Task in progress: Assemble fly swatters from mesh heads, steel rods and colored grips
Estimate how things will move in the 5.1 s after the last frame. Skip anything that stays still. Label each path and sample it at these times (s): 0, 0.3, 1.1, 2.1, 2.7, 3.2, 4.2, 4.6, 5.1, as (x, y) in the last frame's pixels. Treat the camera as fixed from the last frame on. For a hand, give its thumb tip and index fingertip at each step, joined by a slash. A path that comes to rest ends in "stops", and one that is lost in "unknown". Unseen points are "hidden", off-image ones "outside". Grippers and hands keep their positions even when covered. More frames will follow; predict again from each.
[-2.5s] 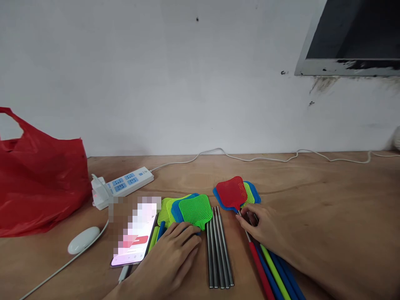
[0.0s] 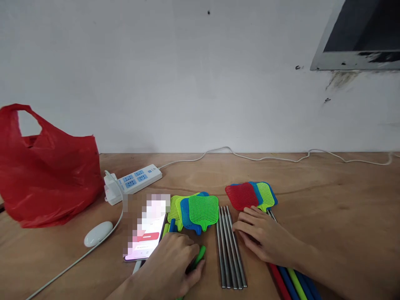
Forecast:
green grip: (198, 259) (201, 260) (203, 261) (206, 257) (208, 251) (209, 257) (206, 257) (201, 239) (204, 248)
steel rod: (237, 249) (242, 250) (254, 263) (248, 236) (238, 235) (233, 244) (234, 245) (229, 229) (230, 240)
left hand: (199, 260)/(189, 272) (201, 263)/(191, 274) (204, 264)/(194, 275) (207, 260)/(197, 270) (209, 256)/(203, 258) (217, 263)/(206, 262) (212, 259)/(207, 260) (204, 241)/(202, 241) (206, 251)/(206, 255)
right hand: (243, 233)/(234, 235) (248, 239)/(241, 242) (264, 254)/(255, 255) (257, 226)/(257, 231) (248, 230)/(242, 232) (246, 235)/(233, 231) (248, 241)/(238, 247) (249, 224)/(244, 227) (248, 235)/(246, 241)

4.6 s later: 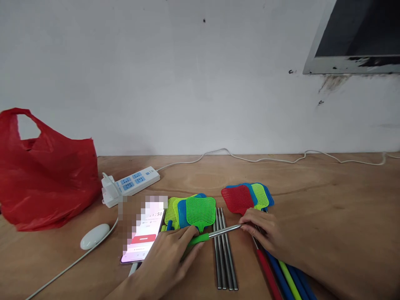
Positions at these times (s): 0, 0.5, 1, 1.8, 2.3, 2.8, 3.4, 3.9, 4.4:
green grip: (198, 240) (201, 249) (203, 249) hidden hidden (190, 254) (207, 262) (207, 247) (220, 215)
steel rod: (225, 230) (226, 241) (227, 241) (224, 254) (229, 243) (230, 245) (232, 258) (235, 233) (256, 198)
left hand: (200, 242)/(199, 243) (202, 252)/(203, 257) (204, 255)/(207, 260) (206, 263)/(203, 273) (201, 256)/(192, 266) (194, 259)/(189, 264) (208, 268)/(201, 278) (207, 250)/(210, 252) (200, 233)/(205, 220)
right hand: (245, 224)/(240, 228) (245, 235)/(242, 242) (241, 240)/(236, 242) (232, 250)/(240, 263) (255, 238)/(261, 251) (260, 242)/(257, 250) (252, 255)/(256, 274) (247, 223)/(246, 235) (270, 191)/(263, 194)

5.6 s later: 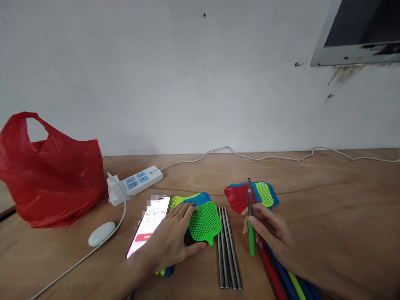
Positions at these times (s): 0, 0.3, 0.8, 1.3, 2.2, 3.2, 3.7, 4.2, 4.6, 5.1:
green grip: (252, 238) (257, 243) (271, 251) (274, 258) (293, 286) (293, 274) (291, 280) (291, 271) (289, 269) (264, 276)
steel rod: (250, 198) (248, 201) (244, 202) (243, 207) (234, 243) (236, 236) (235, 240) (241, 223) (255, 217) (252, 228)
green mesh swatter head: (204, 222) (204, 221) (203, 221) (203, 226) (195, 215) (195, 211) (196, 216) (210, 196) (232, 185) (243, 191)
left hand: (204, 244)/(200, 215) (204, 240)/(199, 215) (203, 240)/(199, 213) (202, 253)/(197, 219) (202, 229)/(194, 197) (192, 210)/(189, 189) (192, 215)/(188, 192) (185, 206)/(183, 186) (196, 221)/(197, 225) (196, 225)/(197, 215)
right hand: (249, 217)/(242, 217) (250, 218)/(243, 218) (252, 219)/(244, 218) (250, 223)/(242, 219) (249, 257)/(234, 237) (249, 246)/(237, 235) (244, 250)/(234, 241) (244, 227)/(247, 234) (250, 211)/(262, 228) (246, 220)/(262, 237)

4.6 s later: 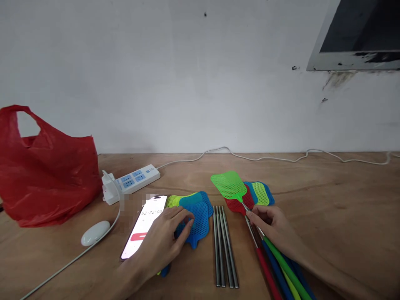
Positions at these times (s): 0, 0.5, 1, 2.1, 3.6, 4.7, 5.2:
green grip: (284, 267) (259, 274) (258, 276) (263, 277) stops
steel rod: (251, 217) (247, 228) (244, 230) stops
green mesh swatter head: (229, 185) (239, 192) (235, 196) (231, 198) stops
blue grip: (166, 270) (166, 270) (166, 270) (176, 256) (193, 258) (192, 247) (191, 248)
steel rod: (230, 247) (230, 247) (230, 247) (231, 247) (245, 235) (243, 223) (239, 229)
left hand: (192, 220)/(194, 225) (193, 224)/(194, 214) (176, 212)/(170, 217) (192, 225)/(179, 231) (206, 247)/(209, 238) (204, 245)/(206, 248) (203, 247)/(204, 247)
right hand: (246, 210)/(257, 228) (242, 220)/(258, 236) (243, 222)/(257, 236) (238, 250)/(230, 251) (244, 235)/(241, 228) (249, 211)/(245, 217) (245, 220)/(251, 222)

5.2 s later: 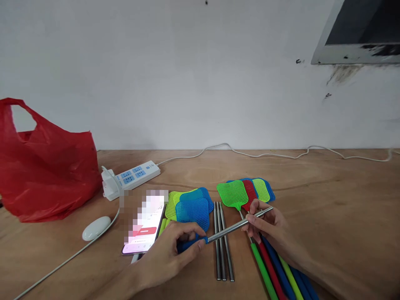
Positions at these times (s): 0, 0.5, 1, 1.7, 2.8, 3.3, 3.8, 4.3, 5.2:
blue grip: (193, 243) (191, 243) (194, 250) (201, 246) (285, 257) (285, 259) (287, 263) (303, 284) (308, 293)
steel rod: (240, 224) (238, 226) (231, 240) (238, 229) (259, 211) (256, 214) (254, 213) (234, 234) (228, 246)
blue mesh swatter head: (192, 213) (192, 213) (192, 213) (192, 213) (193, 218) (195, 219) (194, 221) (197, 215) (197, 214)
left hand: (204, 241)/(204, 241) (203, 241)/(203, 242) (206, 248)/(207, 249) (208, 245)/(206, 251) (184, 238)/(194, 204) (191, 240)/(195, 206) (194, 243)/(194, 203) (200, 235)/(193, 197) (206, 239)/(194, 197)
right hand: (246, 215)/(252, 217) (246, 218)/(250, 220) (243, 229)/(255, 247) (251, 214)/(255, 233) (255, 198)/(253, 216) (251, 201)/(248, 219) (252, 203)/(247, 220) (235, 241)/(233, 240) (234, 256)/(233, 253)

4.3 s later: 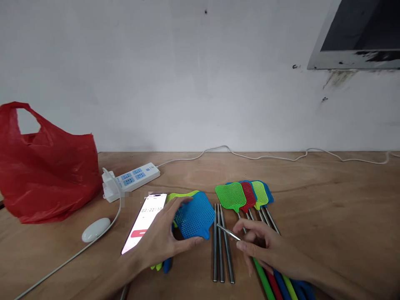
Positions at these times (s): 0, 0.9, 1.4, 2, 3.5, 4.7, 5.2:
blue grip: (300, 285) (305, 294) (304, 290) (305, 295) (253, 277) stops
steel rod: (233, 235) (227, 247) (229, 234) (231, 236) (243, 224) stops
blue mesh swatter head: (196, 217) (196, 216) (192, 210) (196, 212) (238, 192) (233, 193) (233, 193)
yellow-green grip: (159, 267) (159, 267) (159, 267) (159, 267) (159, 267) (159, 267) (170, 256)
left hand: (199, 237)/(193, 199) (205, 241)/(193, 199) (189, 208)/(186, 191) (191, 216)/(187, 194) (173, 205)/(178, 199) (185, 212)/(180, 217) (185, 221)/(176, 235)
right hand: (234, 242)/(232, 242) (233, 257)/(231, 255) (233, 241)/(232, 246) (233, 242)/(232, 251) (241, 224)/(239, 223) (241, 227)/(238, 229) (241, 228)/(237, 229)

